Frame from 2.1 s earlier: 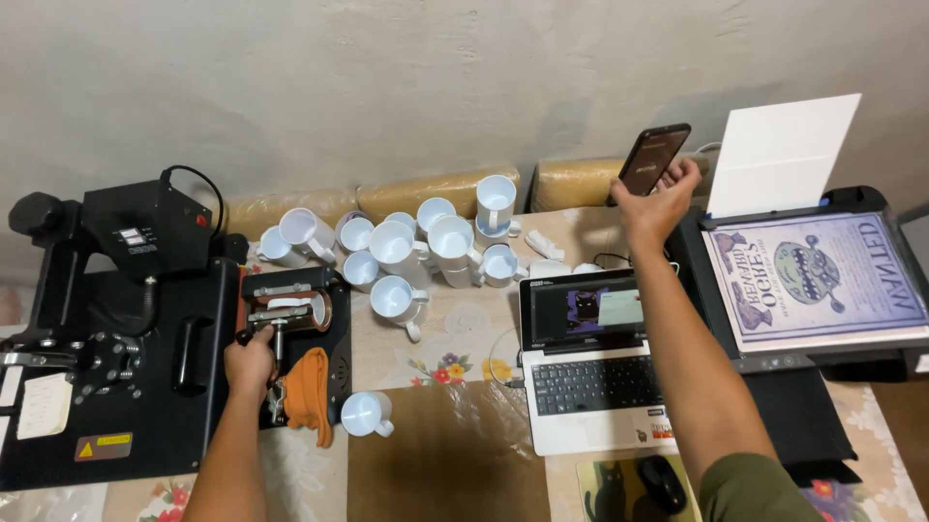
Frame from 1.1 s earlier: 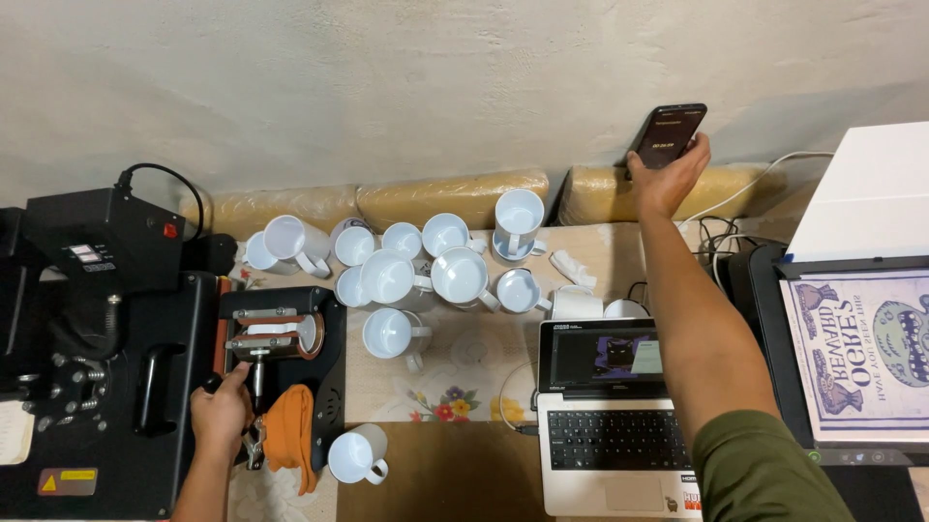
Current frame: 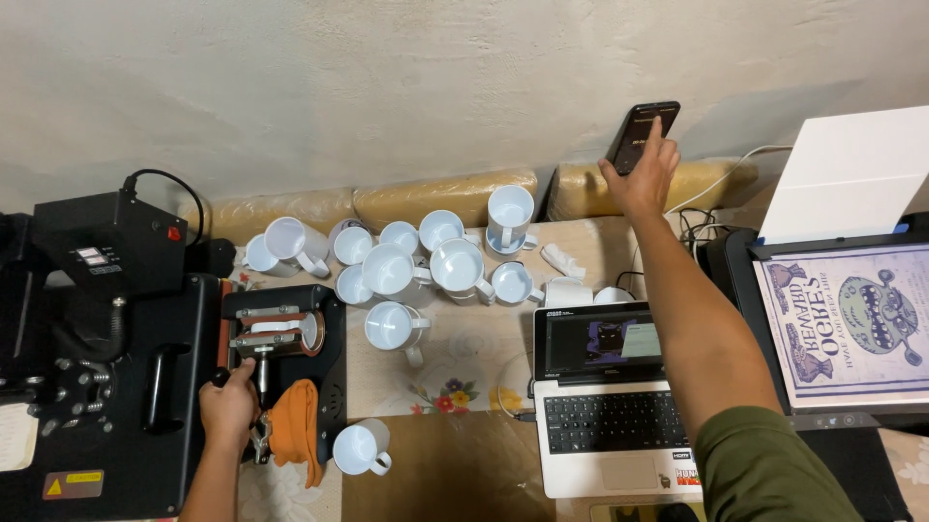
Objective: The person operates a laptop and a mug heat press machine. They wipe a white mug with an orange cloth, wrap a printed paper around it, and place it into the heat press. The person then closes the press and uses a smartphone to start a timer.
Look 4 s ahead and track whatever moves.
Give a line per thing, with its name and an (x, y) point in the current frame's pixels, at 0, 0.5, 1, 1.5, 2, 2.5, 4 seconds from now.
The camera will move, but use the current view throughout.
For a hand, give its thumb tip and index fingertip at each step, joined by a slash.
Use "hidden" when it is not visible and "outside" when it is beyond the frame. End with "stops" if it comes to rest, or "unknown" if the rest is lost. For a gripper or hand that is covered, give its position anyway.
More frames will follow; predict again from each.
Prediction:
right hand: (602, 159)/(663, 115) (615, 165)/(664, 129) (607, 170)/(655, 126) (610, 178)/(650, 162) (590, 171)/(643, 152) (588, 203)/(621, 179) (579, 188)/(586, 184)

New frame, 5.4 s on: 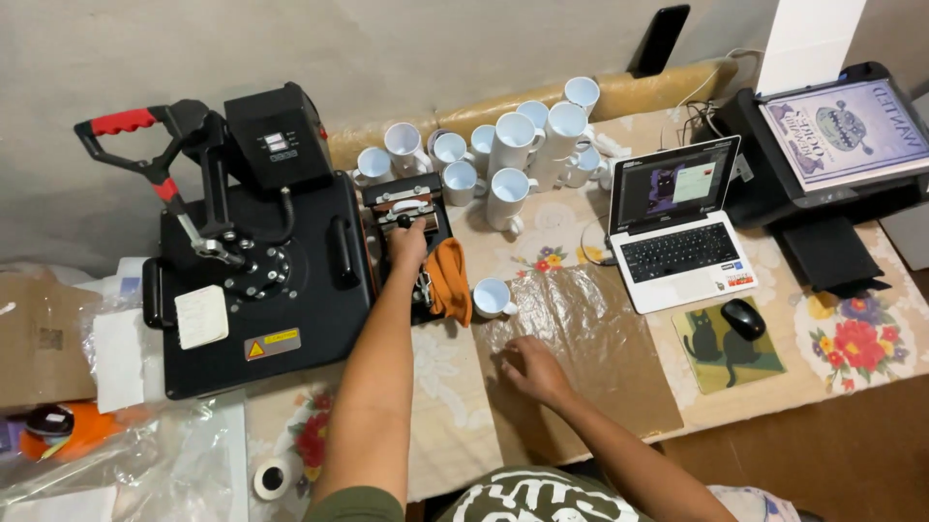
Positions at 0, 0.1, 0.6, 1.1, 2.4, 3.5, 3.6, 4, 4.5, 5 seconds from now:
right hand: (505, 369)/(506, 346) (504, 358)/(508, 332) (508, 315)/(519, 291) (446, 309)/(432, 265) (448, 302)/(442, 271) (443, 307)/(443, 271) (445, 307)/(445, 272) (444, 306)/(444, 272) (446, 306)/(447, 273) (444, 304)/(442, 264)

